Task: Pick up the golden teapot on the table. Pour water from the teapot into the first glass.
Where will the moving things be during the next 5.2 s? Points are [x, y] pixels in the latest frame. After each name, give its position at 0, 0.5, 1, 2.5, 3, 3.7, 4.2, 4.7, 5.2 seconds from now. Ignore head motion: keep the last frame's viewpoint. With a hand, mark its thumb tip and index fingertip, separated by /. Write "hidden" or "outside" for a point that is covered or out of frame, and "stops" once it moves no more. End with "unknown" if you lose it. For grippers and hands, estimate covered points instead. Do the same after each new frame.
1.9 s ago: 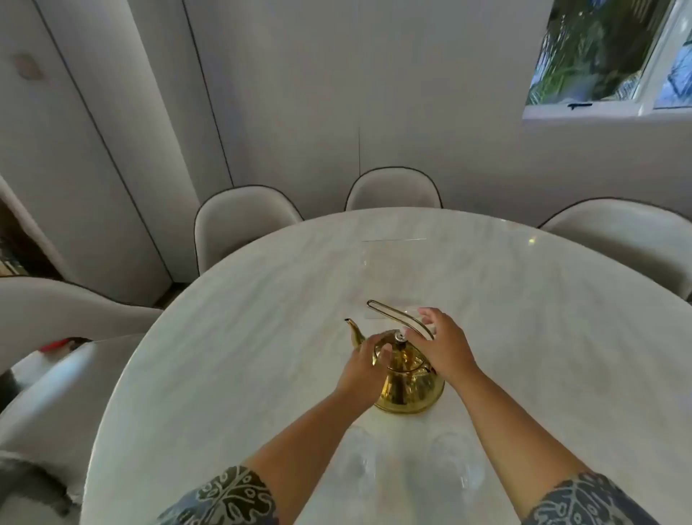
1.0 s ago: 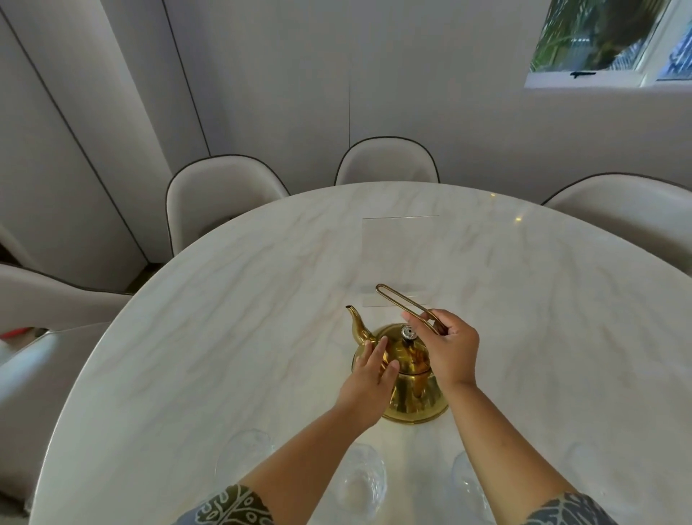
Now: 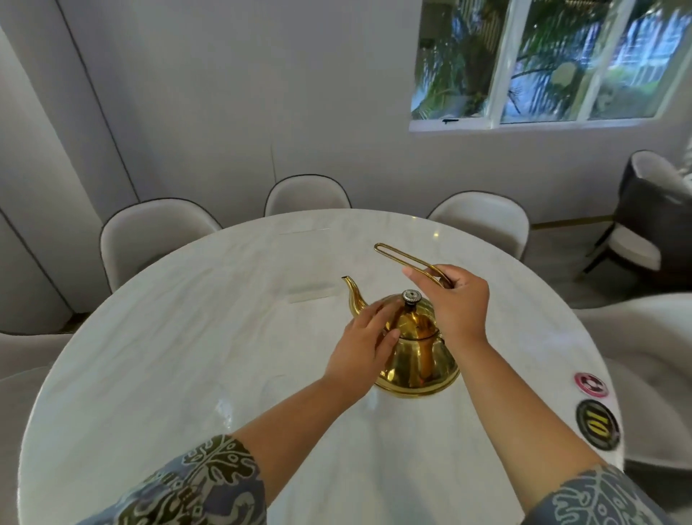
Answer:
golden teapot: [413, 350] [509, 417] [511, 421] [512, 402] [517, 398] [521, 396] [524, 392] [518, 404] [520, 426]
left hand: [397, 327]/[400, 298] [505, 422]/[491, 362] [507, 424]/[494, 369] [505, 400]/[483, 356] [505, 396]/[483, 353] [508, 393]/[484, 350] [508, 389]/[484, 348] [512, 404]/[489, 356] [513, 429]/[501, 373]
right hand: [406, 266]/[418, 283] [493, 328]/[503, 315] [485, 332]/[493, 322] [451, 320]/[463, 314] [450, 319]/[462, 310] [448, 319]/[460, 312] [447, 317]/[457, 309] [464, 319]/[475, 311] [500, 340]/[507, 333]

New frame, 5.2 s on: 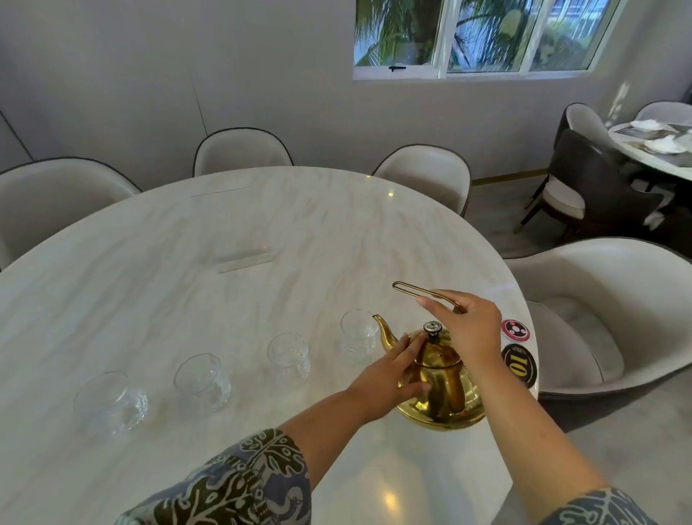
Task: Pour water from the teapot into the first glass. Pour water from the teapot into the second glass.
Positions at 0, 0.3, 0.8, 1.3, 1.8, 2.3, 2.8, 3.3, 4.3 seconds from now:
golden teapot: [438, 381] [442, 386] [402, 407] [350, 412] [341, 403] [347, 395] [350, 390] [355, 386] [357, 375]
left hand: [432, 384]/[424, 330] [435, 389]/[426, 333] [394, 412]/[390, 350] [339, 417]/[337, 356] [330, 405]/[324, 350] [336, 394]/[327, 343] [335, 389]/[325, 340] [335, 384]/[325, 337] [337, 376]/[323, 329]
right hand: [419, 298]/[428, 289] [432, 305]/[440, 293] [380, 306]/[394, 293] [308, 311]/[327, 299] [286, 308]/[308, 294] [280, 308]/[301, 296] [276, 307]/[297, 296] [272, 307]/[293, 294] [271, 301]/[292, 288]

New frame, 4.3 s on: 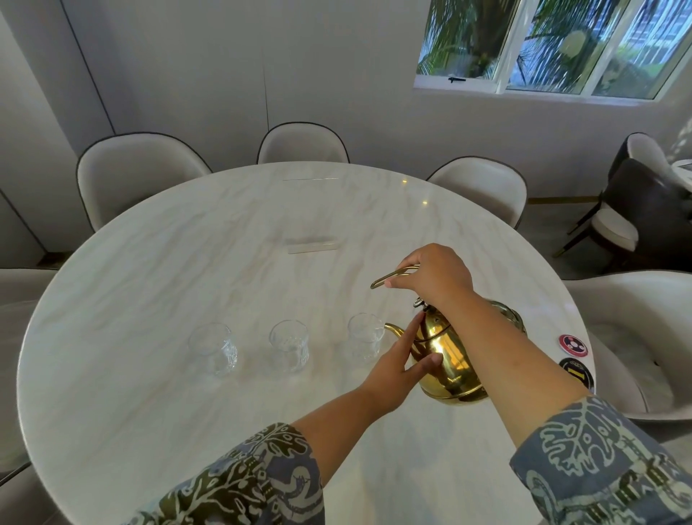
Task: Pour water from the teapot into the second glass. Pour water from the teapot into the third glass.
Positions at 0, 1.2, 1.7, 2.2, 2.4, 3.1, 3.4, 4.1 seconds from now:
golden teapot: [457, 352] [439, 388] [394, 385] [355, 380] [352, 374] [356, 362] [357, 359] [359, 350]
left hand: [442, 350]/[424, 310] [432, 390]/[427, 336] [383, 387]/[379, 333] [345, 380]/[341, 327] [341, 373]/[335, 325] [343, 360]/[333, 317] [344, 357]/[333, 315] [341, 350]/[330, 310]
right hand: [384, 278]/[398, 270] [422, 294]/[430, 287] [368, 284]/[379, 273] [311, 282]/[329, 272] [300, 281]/[318, 270] [290, 283]/[308, 274] [287, 284]/[305, 273] [282, 282]/[299, 271]

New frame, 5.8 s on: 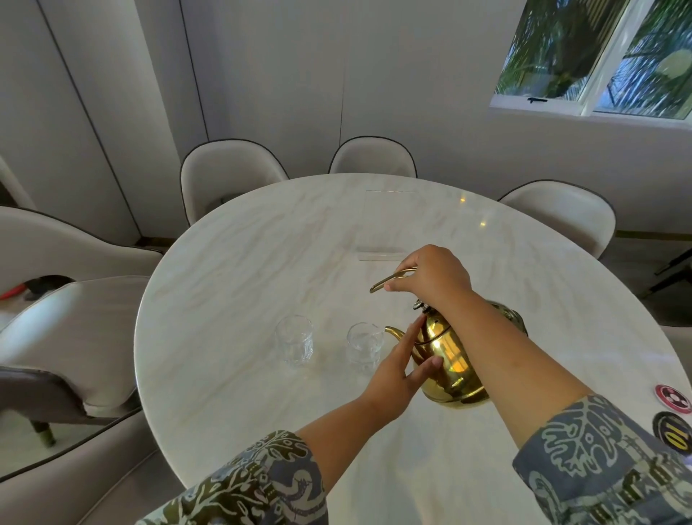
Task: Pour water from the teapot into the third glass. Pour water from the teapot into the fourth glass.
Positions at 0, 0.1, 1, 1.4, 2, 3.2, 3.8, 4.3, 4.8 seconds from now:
golden teapot: [457, 354] [457, 356] [439, 377] [405, 365] [359, 344] [364, 327] [366, 319] [368, 316] [369, 313]
left hand: [444, 354]/[427, 313] [445, 356]/[428, 314] [428, 376]/[425, 326] [392, 368]/[389, 322] [349, 346]/[340, 306] [348, 330]/[332, 294] [350, 327]/[332, 293] stops
right hand: [384, 283]/[394, 275] [386, 282]/[398, 274] [416, 279]/[427, 273] [371, 269]/[384, 260] [302, 268]/[319, 256] [288, 273]/[304, 259] [284, 273]/[301, 262] stops

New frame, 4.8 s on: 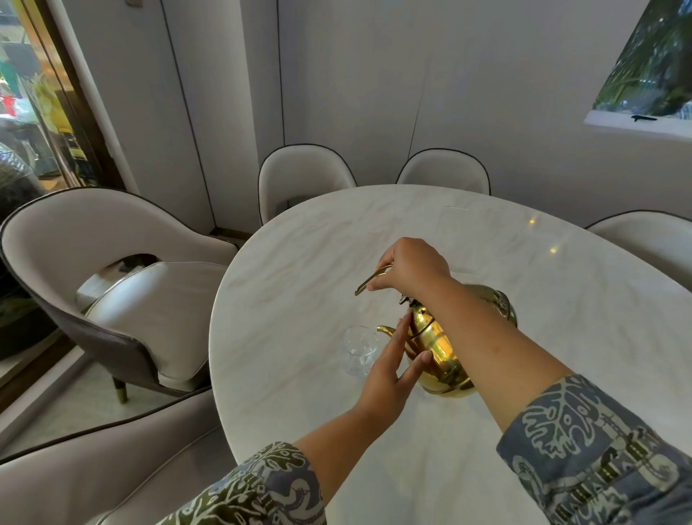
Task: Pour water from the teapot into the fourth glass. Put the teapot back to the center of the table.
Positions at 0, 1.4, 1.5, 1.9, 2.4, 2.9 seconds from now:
golden teapot: [452, 341] [442, 369] [442, 371] [451, 373] [500, 327] [494, 297]
left hand: [432, 349]/[412, 309] [432, 369]/[425, 322] [430, 370]/[425, 323] [437, 373]/[436, 326] [487, 328]/[480, 275] [482, 305]/[483, 260]
right hand: [364, 282]/[379, 273] [393, 279]/[407, 269] [397, 278]/[412, 268] [432, 272]/[443, 264] [503, 231]/[510, 224] [499, 235]/[503, 228]

